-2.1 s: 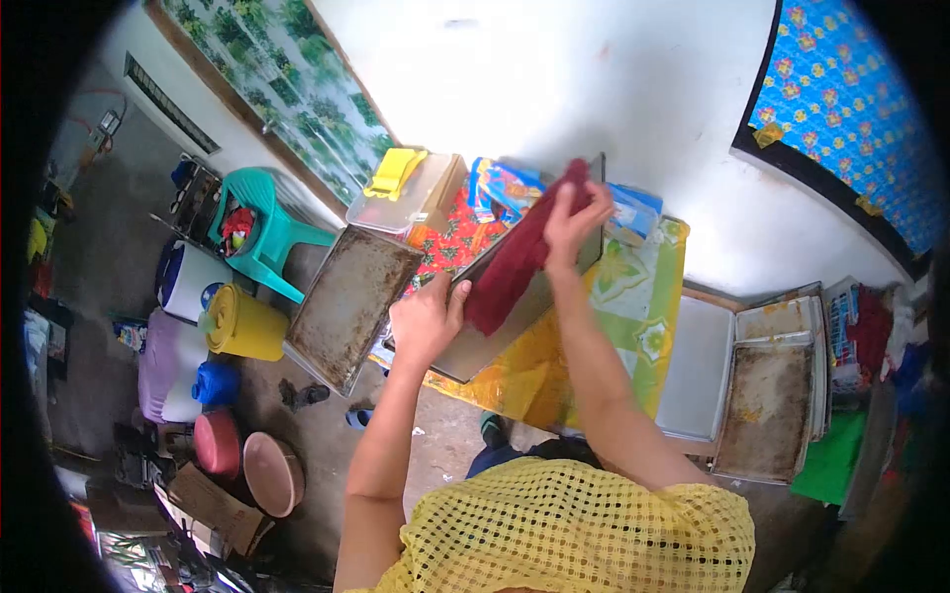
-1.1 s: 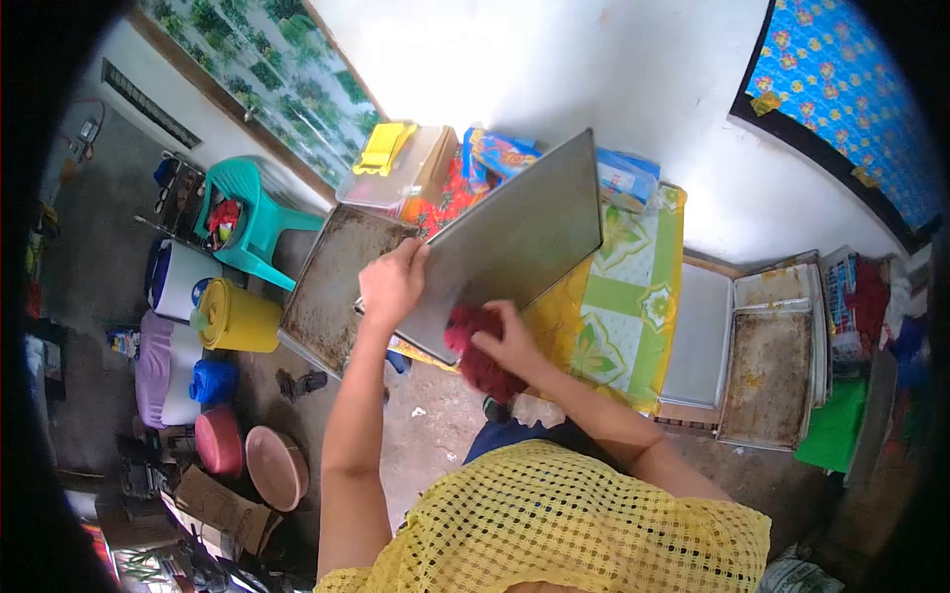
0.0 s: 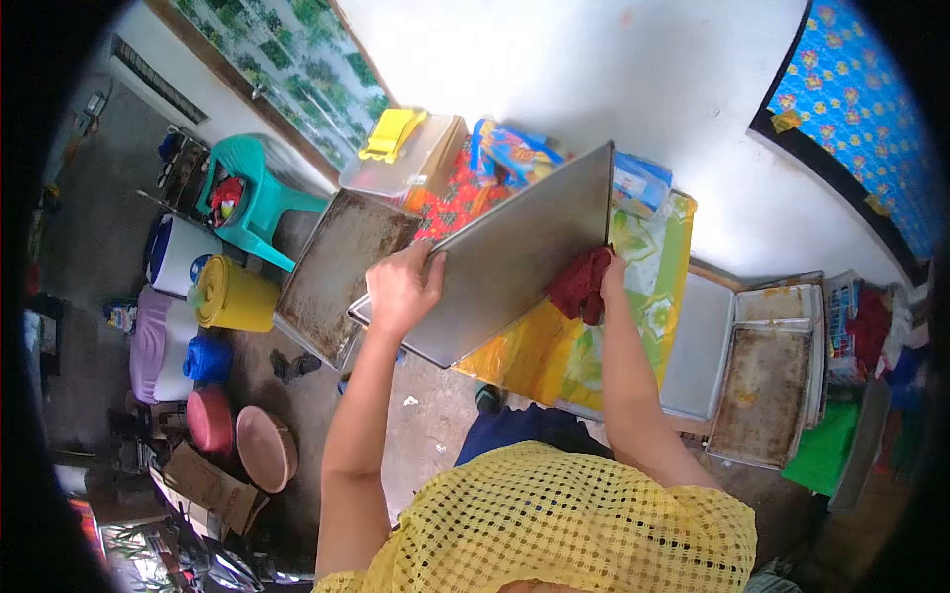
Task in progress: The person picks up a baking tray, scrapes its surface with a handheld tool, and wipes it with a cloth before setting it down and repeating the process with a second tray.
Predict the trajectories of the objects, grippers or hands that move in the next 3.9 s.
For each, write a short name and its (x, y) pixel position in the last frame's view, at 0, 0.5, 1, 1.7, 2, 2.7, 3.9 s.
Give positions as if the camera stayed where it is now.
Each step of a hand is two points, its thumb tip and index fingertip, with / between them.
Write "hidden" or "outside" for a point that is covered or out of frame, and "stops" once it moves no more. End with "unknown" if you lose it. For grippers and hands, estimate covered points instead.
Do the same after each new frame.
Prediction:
silver metal baking tray: (502, 259) (499, 258) (493, 270) (500, 278) (490, 282) (493, 273) (495, 281)
dark red cloth: (580, 285) (445, 383) (538, 301) (589, 275) (598, 218) (441, 346) (497, 271)
left hand: (437, 257)/(429, 254) (441, 260)/(429, 259) (436, 258)/(430, 253) (454, 290)/(439, 273) (450, 281)/(435, 269) (433, 257)/(430, 272) (451, 280)/(436, 277)
right hand: (606, 248)/(600, 248) (459, 352)/(444, 350) (577, 275)/(567, 263) (614, 237)/(603, 237) (613, 175)/(607, 172) (392, 345)/(392, 314) (516, 250)/(535, 218)

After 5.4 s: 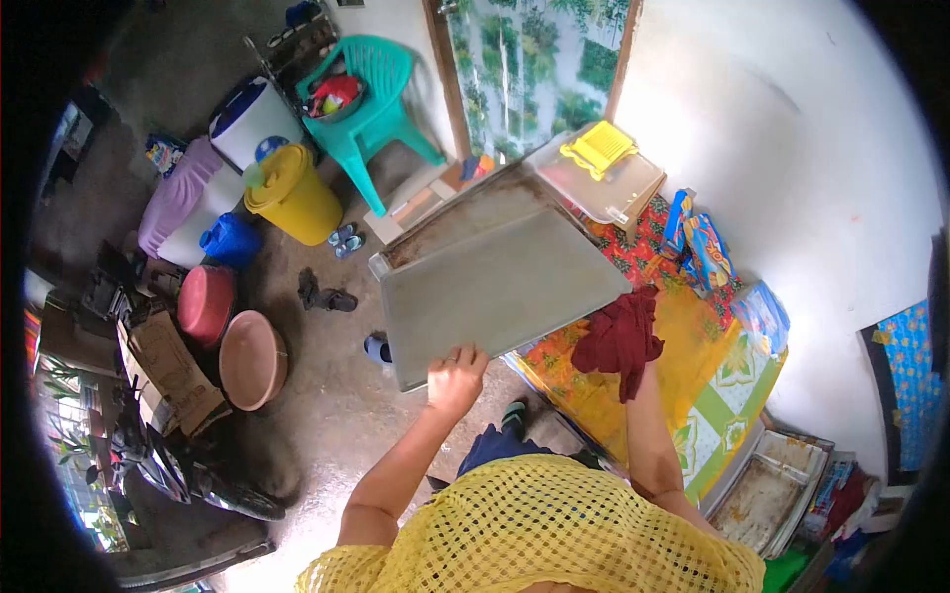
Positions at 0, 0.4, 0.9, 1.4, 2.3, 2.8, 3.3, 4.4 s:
silver metal baking tray: (497, 294) (492, 267) (488, 269) (499, 262) (502, 271) (498, 270) (481, 256) (479, 254)
dark red cloth: (620, 338) (596, 311) (569, 273) (449, 310) (610, 294) (650, 304) stops
flat dark scraper: hidden hidden hidden (595, 298) hidden hidden hidden (526, 259)
left hand: (473, 365)/(476, 357) (490, 342)/(486, 330) (437, 328)/(408, 313) (436, 336)/(420, 320) (431, 351)/(423, 336) (437, 330)/(408, 321) (434, 336)/(404, 321) (445, 345)/(402, 324)
right hand: (634, 298)/(619, 287) (606, 278)/(610, 263) (557, 248)/(590, 237) (434, 325)/(425, 302) (628, 274)/(643, 261) (587, 271)/(609, 256) (570, 250)/(591, 236) (519, 259)/(545, 234)

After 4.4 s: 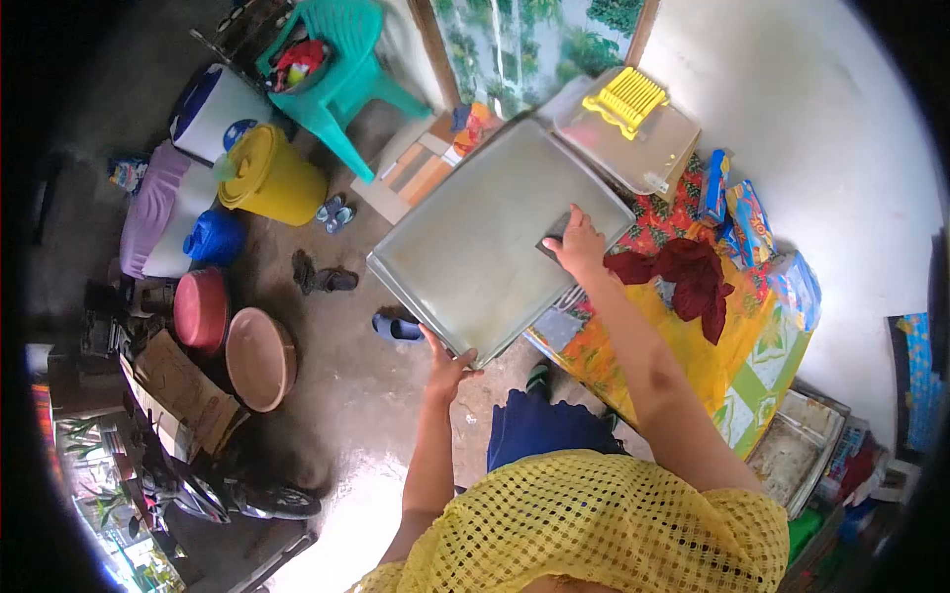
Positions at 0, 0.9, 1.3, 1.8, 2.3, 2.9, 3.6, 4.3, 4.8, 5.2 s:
silver metal baking tray: (499, 237) (499, 238) (500, 242) (500, 239) (501, 244) (501, 237) (493, 298) (699, 424) (772, 474) (787, 462)
flat dark scraper: (554, 237) (519, 277) (472, 318) (424, 354) (588, 348) stops
left hand: (472, 352)/(418, 330) (472, 356)/(436, 333) (475, 384)/(464, 346) (485, 394)/(483, 367) (430, 353)/(444, 350) (436, 322)/(434, 317) (394, 380)/(408, 368) (559, 477)/(554, 453) (695, 504)/(687, 482) (735, 457)/(724, 445)
right hand: (548, 242)/(577, 210) (512, 293)/(523, 258) (470, 326)/(486, 297) (432, 365)/(440, 324) (588, 326)/(596, 305) (608, 193)/(627, 183) (592, 264)/(612, 277) (774, 454)/(755, 457) (789, 510)/(778, 504) (791, 514)/(781, 510)

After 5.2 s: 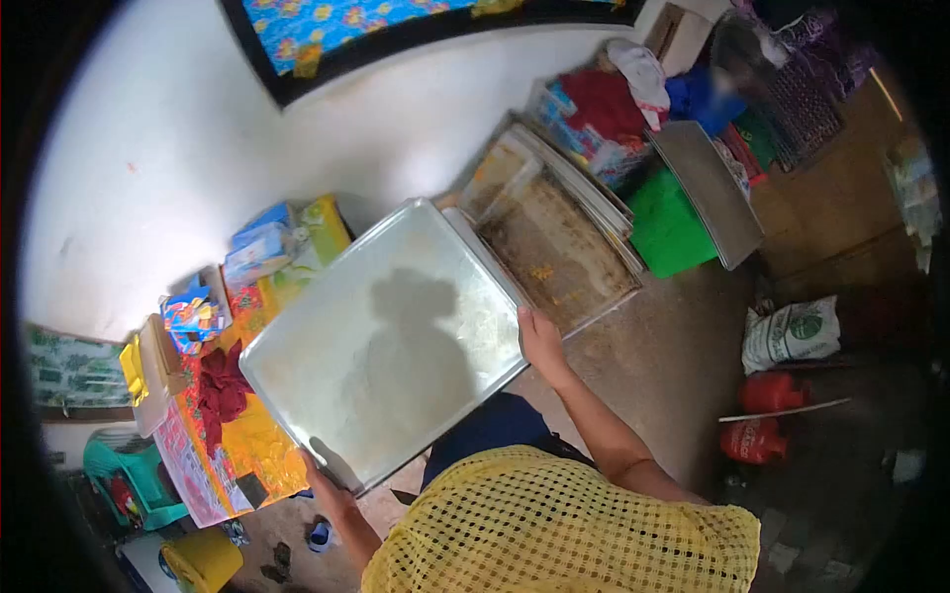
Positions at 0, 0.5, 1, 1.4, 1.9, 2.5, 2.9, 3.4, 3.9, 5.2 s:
silver metal baking tray: (383, 341) (582, 244) (718, 214) (722, 204) (722, 203) (701, 200) (701, 195) (706, 204) (685, 201) (692, 168)
left hand: (300, 453)/(312, 441) (476, 272)/(477, 284) (677, 159)/(656, 160) (677, 148)/(660, 139) (691, 160)/(678, 160) (664, 184)/(648, 188) (660, 174)/(643, 171) (677, 214)/(655, 203) (691, 246)/(670, 235) (677, 226)/(650, 223)
right hand: (521, 310)/(520, 315) (684, 272)/(674, 280) (772, 277)/(759, 283) (759, 260)/(747, 263) (753, 257)/(745, 262) (751, 261)/(741, 264) (750, 247)/(747, 253) (759, 248)/(756, 253) (738, 202)/(738, 202) (655, 88)/(672, 73)

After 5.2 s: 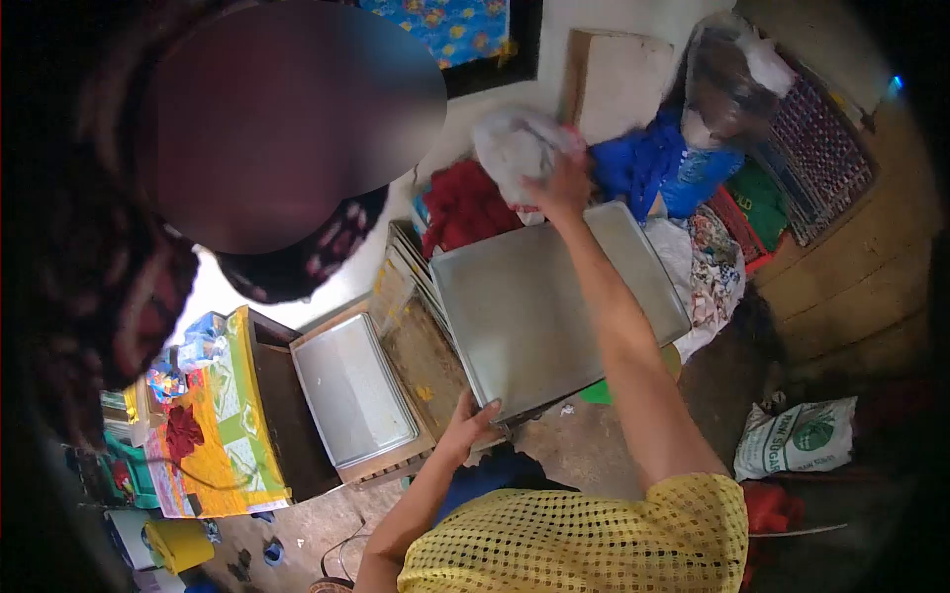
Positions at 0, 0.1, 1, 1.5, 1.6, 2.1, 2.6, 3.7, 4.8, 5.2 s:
white and pink garment: (527, 154) (525, 150) (635, 145) (611, 233) (611, 234) (630, 247) (625, 315) (787, 169) hidden hidden
left hand: (497, 403)/(482, 386) (490, 408)/(477, 389) (454, 379)/(450, 366) (472, 382)/(461, 360) (471, 383)/(461, 361) (471, 385)/(462, 365) (474, 376)/(461, 360) (476, 380)/(462, 361) (399, 417)/(396, 428) (379, 445)/(376, 436)
right hand: (525, 180)/(557, 148) (510, 152)/(545, 123) (692, 70)/(671, 68) (579, 252)/(598, 201) (576, 261)/(596, 204) (636, 236)/(623, 226) (661, 270)/(651, 246) (766, 174)/(766, 140) (465, 325)/(466, 313) (407, 435)/(405, 411)

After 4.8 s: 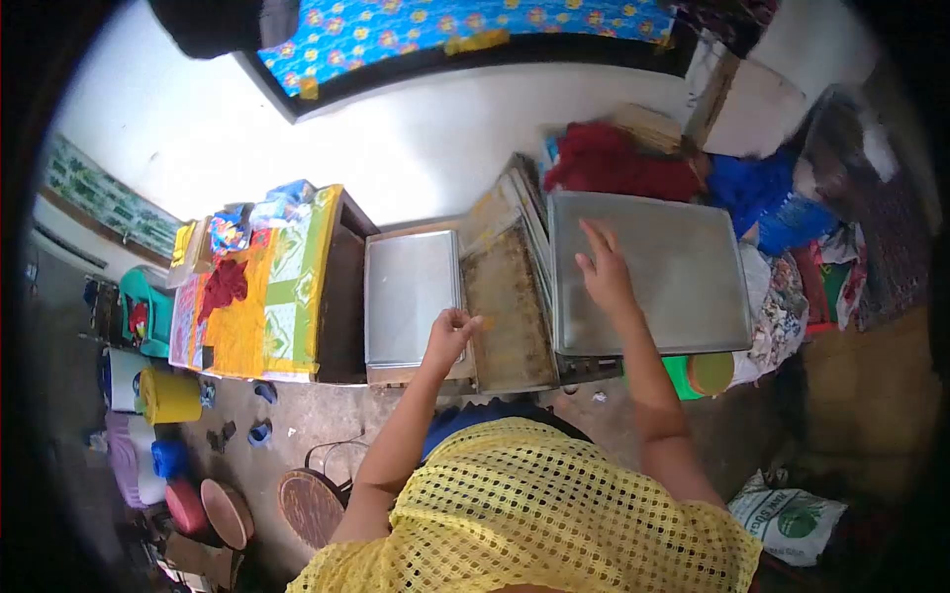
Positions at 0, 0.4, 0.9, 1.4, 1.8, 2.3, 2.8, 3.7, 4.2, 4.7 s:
silver metal baking tray: (413, 296) (413, 296) (413, 296) (406, 298) (409, 298) (406, 292) (326, 304) (240, 360) (240, 349) (239, 348)
left hand: (476, 318)/(468, 328) (439, 343)/(437, 336) (374, 368)/(373, 365) (385, 356)/(368, 350) (376, 353)/(366, 353) (360, 347)/(359, 351) (290, 393)/(297, 389) (216, 406)/(218, 404) (207, 379)/(211, 378) (223, 399)/(236, 398)
right hand: (580, 247)/(582, 239) (471, 342)/(478, 320) (445, 357)/(455, 356) (438, 351)/(463, 341) (450, 334)/(467, 343) (474, 318)/(481, 327) (399, 332)/(410, 338) (256, 414)/(269, 415) (203, 362)/(201, 345) (201, 354)/(202, 339)

